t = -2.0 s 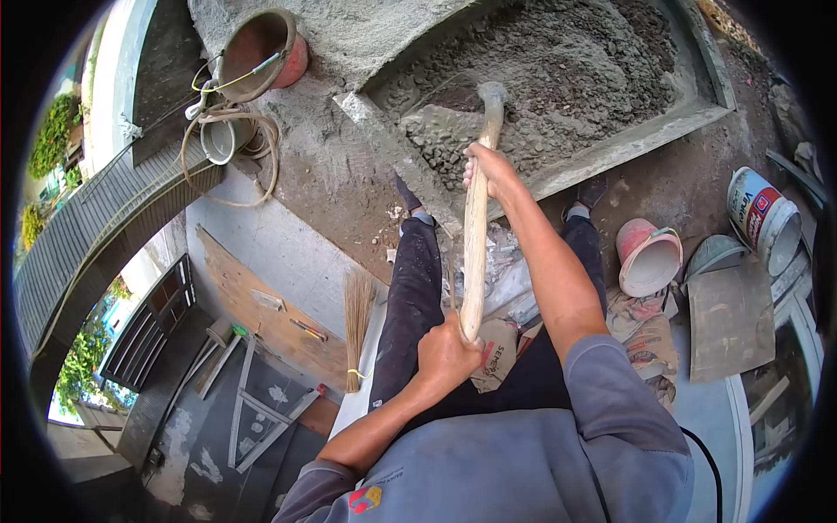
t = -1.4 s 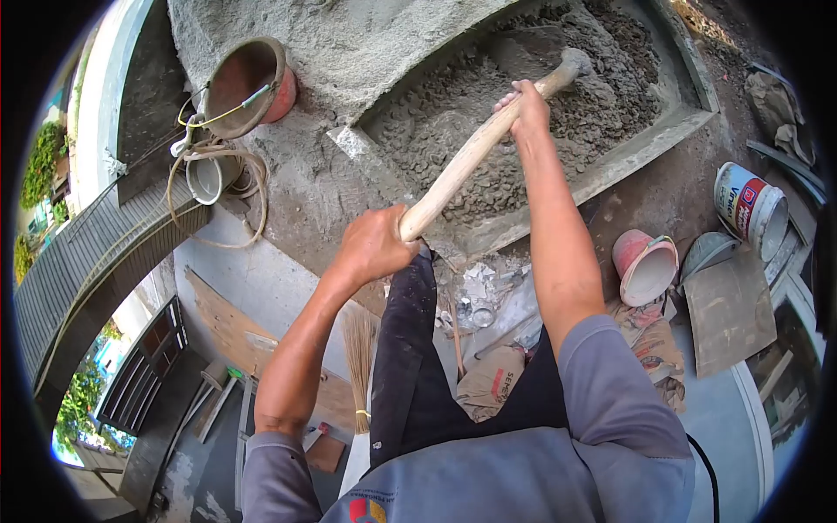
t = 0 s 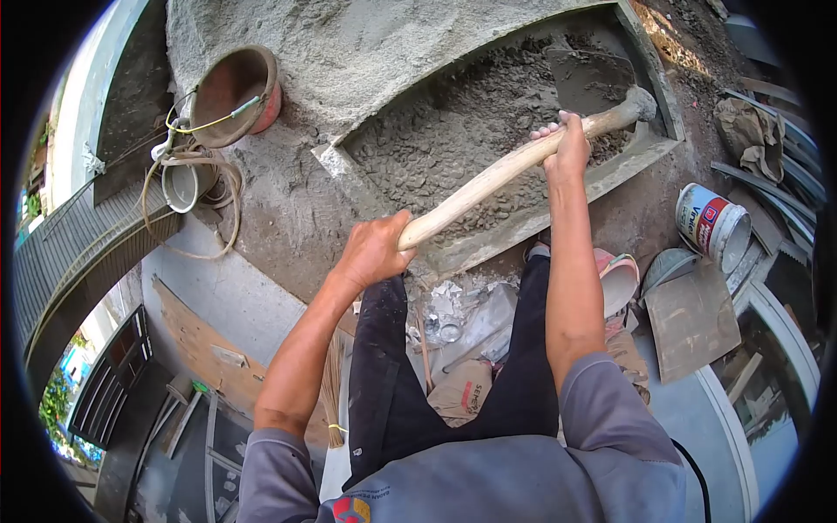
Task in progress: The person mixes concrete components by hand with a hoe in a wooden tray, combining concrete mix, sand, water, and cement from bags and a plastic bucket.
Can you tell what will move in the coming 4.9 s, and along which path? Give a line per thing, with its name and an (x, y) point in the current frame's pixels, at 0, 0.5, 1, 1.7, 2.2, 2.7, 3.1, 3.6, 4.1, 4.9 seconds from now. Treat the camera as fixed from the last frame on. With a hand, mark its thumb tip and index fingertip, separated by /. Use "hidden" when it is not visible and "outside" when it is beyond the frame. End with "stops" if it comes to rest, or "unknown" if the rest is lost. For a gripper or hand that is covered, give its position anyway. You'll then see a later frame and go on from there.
wooden-handled hoe: (530, 154) (429, 201) (550, 207) (482, 272) (547, 231) (519, 239) (538, 237) (442, 245) (614, 209) (586, 223)
left hand: (412, 248)/(403, 230) (428, 315)/(412, 305) (587, 370)/(554, 350) (367, 381)/(363, 373) (480, 337)/(474, 327) (489, 342)/(475, 329) (512, 367)/(493, 346) (316, 361)/(309, 352) (559, 320)/(549, 306) (599, 335)/(574, 310)
right hand: (563, 113)/(561, 120) (420, 153)/(421, 157) (517, 152)/(516, 158) (497, 230)/(494, 236) (565, 177)/(562, 181) (520, 183)/(518, 189) (528, 182)/(527, 188) (462, 201)/(460, 211) (624, 156)/(621, 161) (568, 166)/(567, 171)

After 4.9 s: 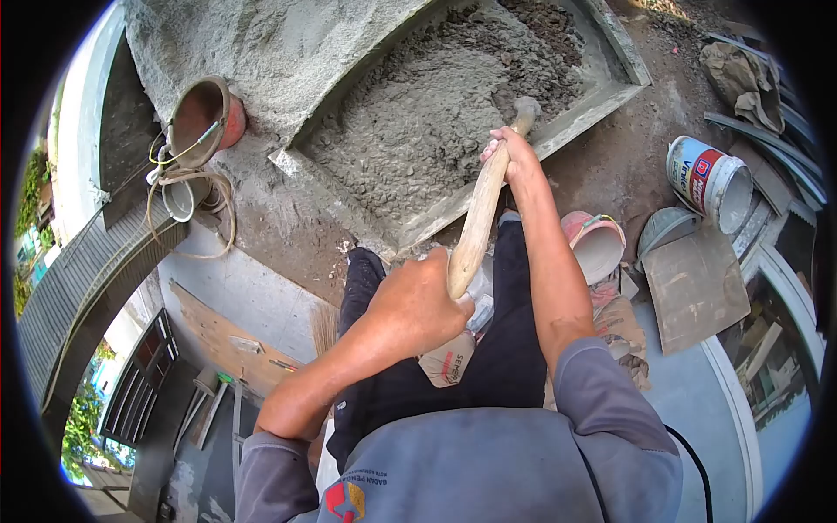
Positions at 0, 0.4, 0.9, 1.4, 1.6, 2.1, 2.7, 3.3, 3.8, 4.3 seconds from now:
wooden-handled hoe: (489, 186) (375, 227) (390, 207) (506, 179) (433, 222) (417, 230) (466, 153) (416, 205) (338, 232) (325, 217)
left hand: (461, 303)/(436, 277) (296, 317)/(290, 307) (355, 317)/(348, 307) (464, 293)/(453, 275) (408, 325)/(396, 312) (361, 385)/(348, 359) (384, 291)/(379, 268) (408, 298)/(391, 283) (262, 341)/(257, 327) (265, 335)/(259, 328)
right hand: (493, 129)/(494, 134) (382, 193)/(382, 201) (398, 159)/(400, 166) (519, 121)/(518, 127) (439, 173)/(439, 179) (434, 164)/(434, 169) (512, 64)/(518, 78) (412, 158)/(414, 162) (355, 186)/(360, 192) (336, 172)/(339, 178)

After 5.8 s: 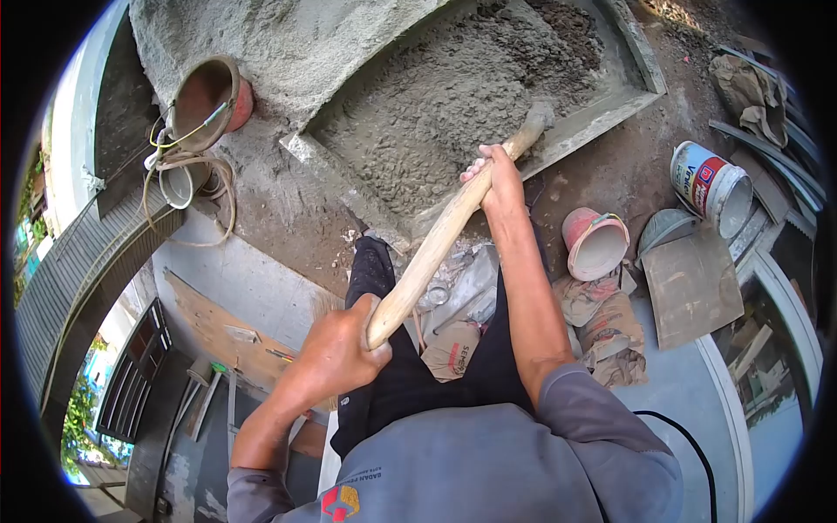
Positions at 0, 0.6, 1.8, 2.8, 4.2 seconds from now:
wooden-handled hoe: (466, 201) (328, 258) (427, 215) (336, 260) (423, 221)
left hand: (381, 346)/(373, 321) (270, 368)/(265, 362) (407, 320)/(395, 309) (266, 333)/(261, 330) (403, 326)/(395, 314)
right hand: (484, 146)/(484, 153) (332, 218)/(334, 225) (430, 161)/(432, 166) (336, 232)/(339, 237) (425, 172)/(425, 178)

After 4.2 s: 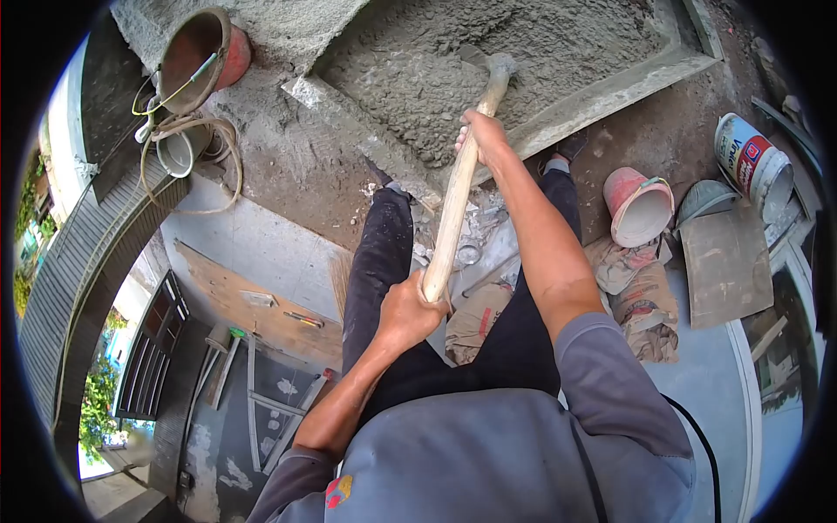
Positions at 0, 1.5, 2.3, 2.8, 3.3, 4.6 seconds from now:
wooden-handled hoe: (463, 171) (423, 156) (525, 140) (379, 102) (447, 140) (388, 136)
left hand: (441, 304)/(430, 288) (424, 287)/(408, 271) (403, 266)/(394, 245) (325, 233)/(319, 216) (482, 286)/(443, 274) (391, 264)/(381, 253)
right hand: (462, 114)/(461, 121) (418, 95)/(420, 101) (552, 88)/(550, 91) (400, 44)/(404, 50) (427, 84)/(425, 91) (382, 85)/(384, 89)

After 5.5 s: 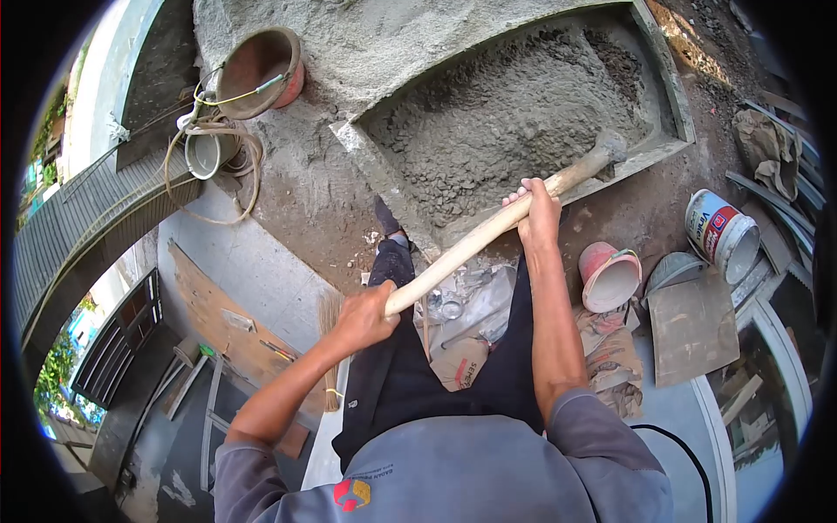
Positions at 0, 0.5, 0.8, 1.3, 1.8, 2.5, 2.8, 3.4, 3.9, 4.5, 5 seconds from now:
wooden-handled hoe: (510, 216) (439, 140) (432, 168) (483, 192) (532, 199) (447, 153) (433, 179) (519, 220) (540, 109) (442, 180) (533, 206)
left hand: (394, 315)/(389, 297) (348, 215)/(349, 205) (396, 269)/(390, 258) (507, 309)/(485, 295) (420, 282)/(416, 267) (394, 245)/(390, 236) (424, 281)/(412, 273) (444, 384)/(432, 361) (421, 181)/(419, 171) (435, 275)/(421, 269) (498, 378)/(475, 358)
right hand: (529, 179)/(527, 183) (470, 105)/(469, 109) (437, 126)/(439, 129) (462, 149)/(465, 153) (553, 161)/(553, 164) (463, 114)/(465, 116) (429, 142)/(430, 144) (525, 175)/(522, 180) (575, 76)/(573, 81) (434, 141)/(435, 144) (524, 159)/(519, 164)

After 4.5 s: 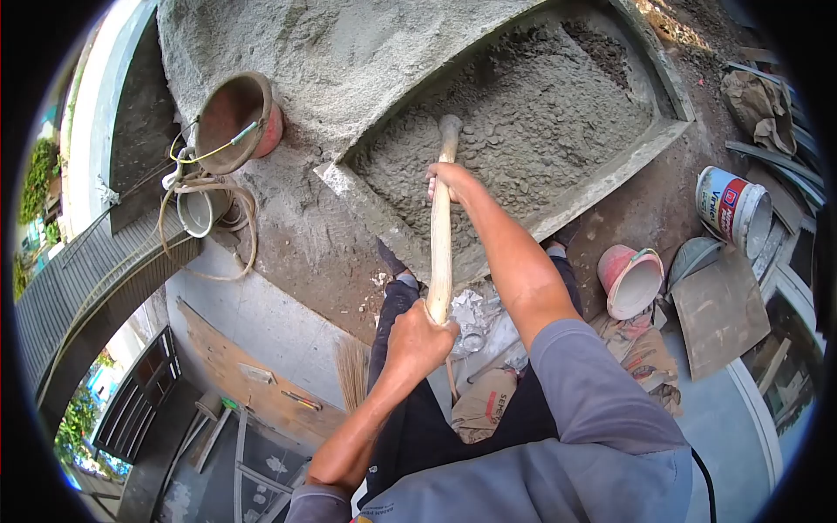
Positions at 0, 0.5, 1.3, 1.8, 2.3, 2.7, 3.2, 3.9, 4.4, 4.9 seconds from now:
wooden-handled hoe: (441, 213) (548, 231) (509, 104) (477, 184) (532, 254) (596, 192) (437, 256) (605, 135) (489, 137) (416, 189)
left hand: (448, 325)/(432, 319) (533, 442)/(505, 424) (430, 187)/(430, 177) (481, 304)/(463, 297) (515, 416)/(496, 403) (520, 332)/(514, 311) (380, 361)/(379, 341) (496, 252)/(496, 227) (419, 229)/(413, 213) (307, 327)/(311, 311)
right hand: (427, 170)/(429, 173) (527, 175)/(524, 182) (535, 62)/(535, 67) (460, 140)/(460, 143) (521, 204)/(518, 211) (608, 125)/(604, 129) (455, 198)/(453, 204) (642, 74)/(638, 84) (510, 96)/(506, 102) (442, 142)/(449, 151)

